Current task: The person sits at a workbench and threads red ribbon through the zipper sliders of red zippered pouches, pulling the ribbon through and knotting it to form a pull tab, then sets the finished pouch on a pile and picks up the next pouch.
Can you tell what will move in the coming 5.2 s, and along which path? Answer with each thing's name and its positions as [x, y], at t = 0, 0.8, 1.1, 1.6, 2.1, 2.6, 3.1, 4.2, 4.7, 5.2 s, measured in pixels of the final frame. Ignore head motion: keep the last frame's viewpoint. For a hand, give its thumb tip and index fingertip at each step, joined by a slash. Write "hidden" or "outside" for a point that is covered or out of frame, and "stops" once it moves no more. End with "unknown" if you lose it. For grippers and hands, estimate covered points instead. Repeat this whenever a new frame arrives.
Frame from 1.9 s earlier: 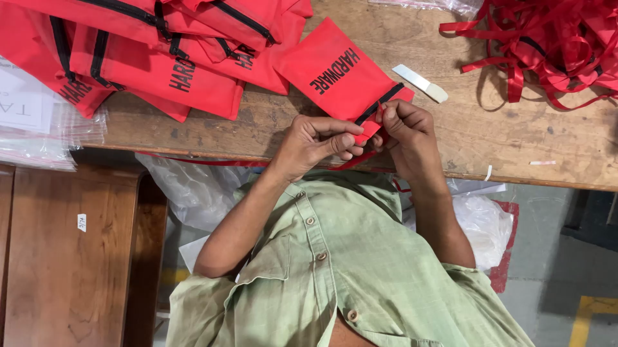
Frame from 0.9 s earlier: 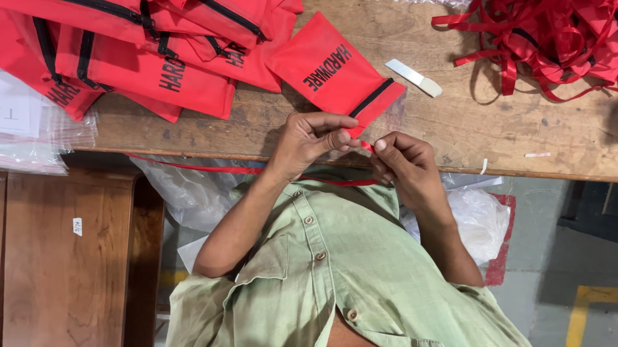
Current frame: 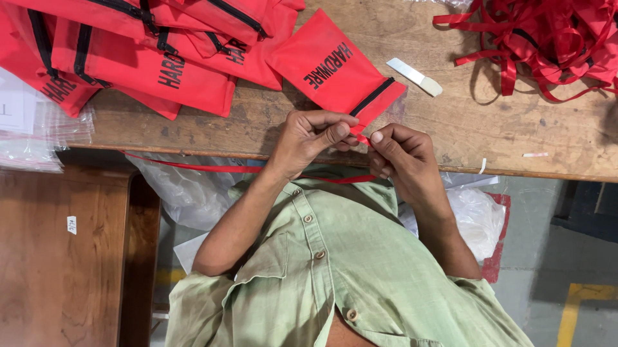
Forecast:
long red ribbon: [343, 180] [342, 182] [343, 180] [344, 177] [345, 172] [345, 163] [345, 174] [330, 168] [335, 173] [334, 174]
left hand: [345, 125]/[355, 122] [344, 128]/[354, 122] [344, 127]/[354, 121] [348, 133]/[356, 124] [348, 133]/[357, 124] [348, 135]/[357, 124] [350, 136]/[356, 125] [347, 131]/[349, 119] [352, 136]/[355, 123] [354, 139]/[356, 115]
right hand: [381, 134]/[374, 148] [381, 135]/[373, 148] [381, 133]/[373, 146] [381, 132]/[375, 144] [377, 136]/[373, 147] [377, 136]/[374, 143] [374, 137]/[368, 147] [362, 132]/[359, 130] [368, 142]/[362, 143] [366, 144]/[363, 140]

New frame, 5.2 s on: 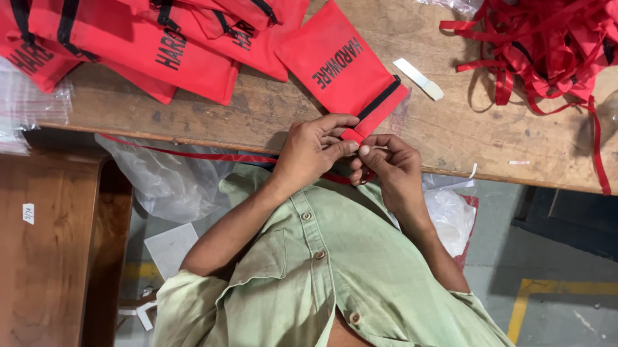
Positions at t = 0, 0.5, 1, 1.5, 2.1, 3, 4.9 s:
long red ribbon: [333, 177] [337, 178] [341, 171] [340, 170] [343, 162] [338, 170] [184, 223]
left hand: [355, 144]/[357, 120] [347, 133]/[351, 120] [347, 134]/[348, 122] [346, 134]/[346, 124] [345, 136]/[344, 123] [334, 132]/[333, 129] [322, 162]/[332, 144]
right hand: [366, 149]/[362, 145] [364, 150]/[380, 138] [367, 150]/[372, 141] [366, 153]/[375, 134] [367, 150]/[369, 145] [355, 158]/[358, 127] unknown

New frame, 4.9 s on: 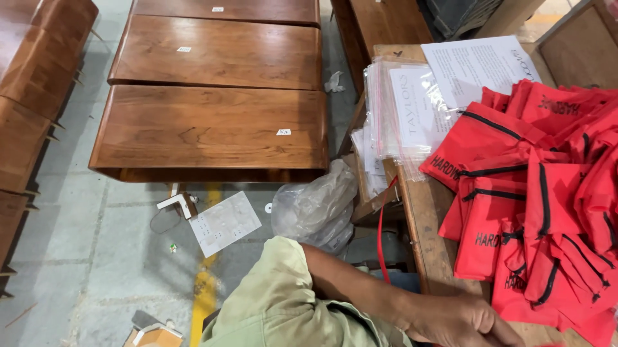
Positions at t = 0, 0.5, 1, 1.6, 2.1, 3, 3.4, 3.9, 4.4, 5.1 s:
red HARDWARE zipper pouch: hidden hidden outside [484, 341] [452, 302] [470, 307] [496, 337] [497, 331] [466, 323] [479, 338]
long red ribbon: [380, 246] [381, 247] [397, 245] [405, 241] [473, 226] [442, 210] [412, 226] [396, 229] [400, 222] [395, 246]
left hand: outside [517, 335]/[528, 331] outside/[521, 343] [506, 316]/[548, 311] [525, 308]/[561, 310] [516, 288]/[519, 292] [539, 317]/[541, 316] [530, 322]/[532, 316] [529, 319]/[540, 327] [507, 329]/[521, 317]

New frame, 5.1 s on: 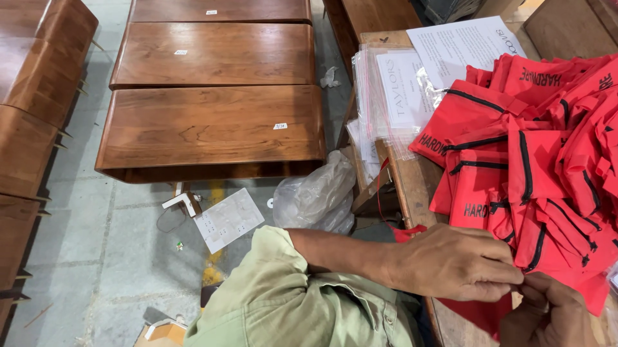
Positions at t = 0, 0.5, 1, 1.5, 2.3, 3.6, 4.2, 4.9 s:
red HARDWARE zipper pouch: [478, 310] [465, 306] [461, 314] [491, 287] [521, 279] outside stops
long red ribbon: [391, 225] [392, 219] [397, 216] [421, 209] [428, 202] [522, 305] [505, 338] outside
left hand: [499, 295]/[513, 283] [488, 273]/[523, 276] [493, 292]/[526, 295] [492, 273]/[493, 283] [498, 255]/[495, 263] [516, 306]/[521, 300] [501, 333]/[496, 340] [514, 338]/outside
right hand: [547, 293]/[536, 293] [533, 286]/[532, 285] [524, 295]/[516, 284] [483, 296]/[519, 265] [541, 298]/[554, 297] outside outside outside

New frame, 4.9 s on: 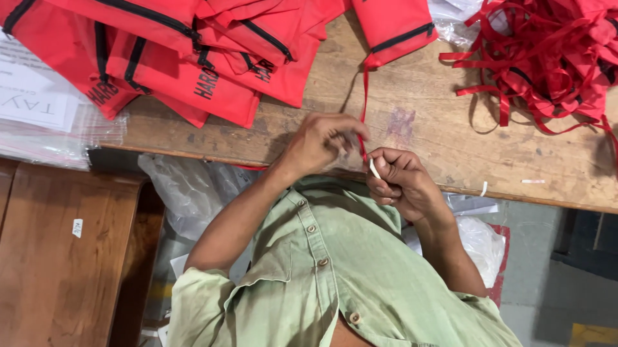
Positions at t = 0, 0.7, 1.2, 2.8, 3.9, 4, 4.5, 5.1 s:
red HARDWARE zipper pouch: [394, 23] [373, 5] outside outside hidden hidden hidden hidden
red HARDWARE zipper pouch: hidden hidden hidden hidden [321, 73] [321, 73] [330, 76] [351, 96]
long red ribbon: [363, 154] [231, 105] [219, 104] [217, 123] [260, 181] [270, 180] [323, 185] [335, 188]
small blade with taped handle: [375, 169] [410, 78] stops
left hand: [336, 139]/[365, 121] [231, 120]/[214, 94] [223, 115]/[212, 94] [217, 138]/[209, 119] [339, 166]/[347, 170] [352, 168]/[358, 174] [326, 133]/[323, 120] [352, 162]/[361, 143]
right hand: [383, 162]/[373, 169] [385, 56]/[375, 31] outside unknown

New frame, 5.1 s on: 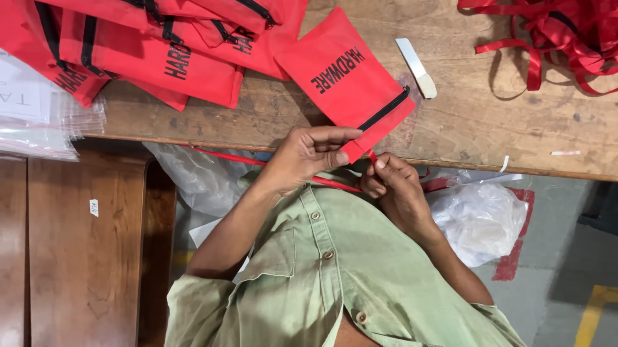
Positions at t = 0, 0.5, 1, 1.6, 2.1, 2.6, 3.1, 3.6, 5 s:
left hand: [348, 157]/[358, 135] [344, 148]/[354, 140] [345, 161]/[352, 142] [338, 154]/[343, 147] [337, 152]/[341, 148] [337, 153]/[342, 150] [333, 151]/[340, 145] [329, 149]/[336, 143] [336, 155]/[342, 145]
right hand: [381, 161]/[373, 173] [379, 164]/[372, 177] [378, 167]/[373, 182] [373, 168]/[369, 181] [364, 171]/[358, 182] [359, 170]/[353, 182] [357, 168]/[350, 178] [354, 169]/[352, 179] [355, 159]/[347, 171]

